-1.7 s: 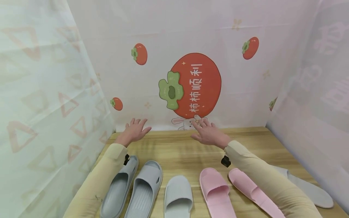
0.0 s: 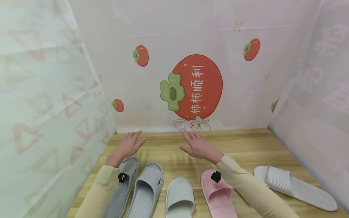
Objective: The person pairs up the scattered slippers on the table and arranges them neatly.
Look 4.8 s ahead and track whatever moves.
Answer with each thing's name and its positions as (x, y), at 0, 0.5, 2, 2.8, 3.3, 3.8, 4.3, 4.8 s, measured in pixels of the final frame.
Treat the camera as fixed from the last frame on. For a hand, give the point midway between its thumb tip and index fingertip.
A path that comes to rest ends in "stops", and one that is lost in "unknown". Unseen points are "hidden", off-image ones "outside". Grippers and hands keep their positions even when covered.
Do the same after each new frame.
left hand: (142, 136) (140, 141) (136, 147) (131, 149) (131, 151) (130, 155) (131, 158) (133, 163)
right hand: (181, 141) (180, 144) (166, 157) (154, 163) (150, 166) (145, 170) (140, 173) (138, 176)

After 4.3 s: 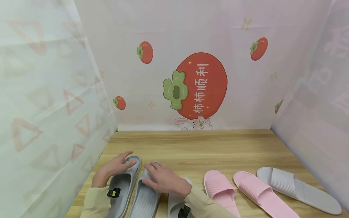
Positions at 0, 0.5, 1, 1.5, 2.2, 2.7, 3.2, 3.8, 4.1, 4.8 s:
gray slide slipper: (147, 193) (147, 193) (147, 193) (147, 193) (147, 193) (146, 193) (146, 193) (148, 193) (150, 192) (154, 191)
left hand: (133, 158) (136, 162) (136, 167) (135, 169) (134, 171) (133, 170) (132, 172) (133, 172) (135, 172) (138, 171)

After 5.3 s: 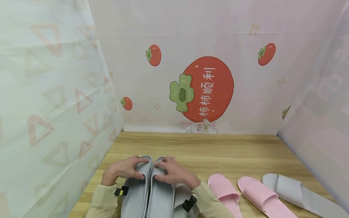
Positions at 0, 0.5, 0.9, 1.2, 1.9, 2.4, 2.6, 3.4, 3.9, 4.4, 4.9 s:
gray slide slipper: (137, 190) (139, 188) (139, 186) (142, 183) (148, 177) (151, 171) (152, 169) (155, 163) (156, 160) (157, 156) (157, 154)
gray slide slipper: (161, 191) (163, 189) (163, 188) (166, 185) (171, 180) (173, 175) (174, 172) (177, 167) (177, 162) (177, 160) (177, 156)
left hand: (146, 171) (149, 169) (150, 166) (152, 163) (159, 157) (161, 153) (162, 151) (165, 147) (166, 143) (165, 140) (166, 137)
right hand: (154, 173) (156, 172) (156, 169) (159, 167) (166, 161) (169, 157) (169, 155) (171, 150) (171, 145) (172, 144) (172, 141)

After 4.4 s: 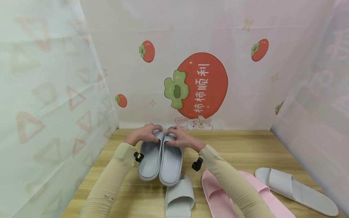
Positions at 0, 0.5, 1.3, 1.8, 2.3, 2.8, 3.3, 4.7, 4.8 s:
gray slide slipper: (151, 153) (152, 151) (154, 149) (155, 148) (156, 148) (156, 148) (157, 148) stops
gray slide slipper: (171, 156) (171, 153) (173, 151) (174, 150) stops
left hand: (160, 137) (160, 134) (161, 132) (162, 131) (163, 133) stops

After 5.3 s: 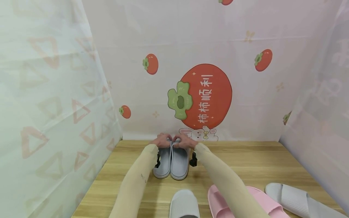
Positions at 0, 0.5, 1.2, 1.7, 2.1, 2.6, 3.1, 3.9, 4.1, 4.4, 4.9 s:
left hand: (171, 144) (172, 145) (172, 145) (172, 145) (174, 141) (176, 139) (177, 139) (183, 143) (185, 145) (186, 148) (188, 150)
right hand: (174, 145) (174, 146) (175, 146) (176, 146) (178, 146) (182, 145) (186, 143) (191, 146) (192, 148) (196, 150) (202, 154)

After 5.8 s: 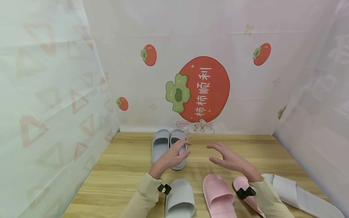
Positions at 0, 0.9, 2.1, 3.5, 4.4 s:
left hand: (191, 149) (204, 159) (220, 182) (224, 200) (221, 195)
right hand: (209, 155) (219, 163) (231, 179) (250, 196) (247, 193)

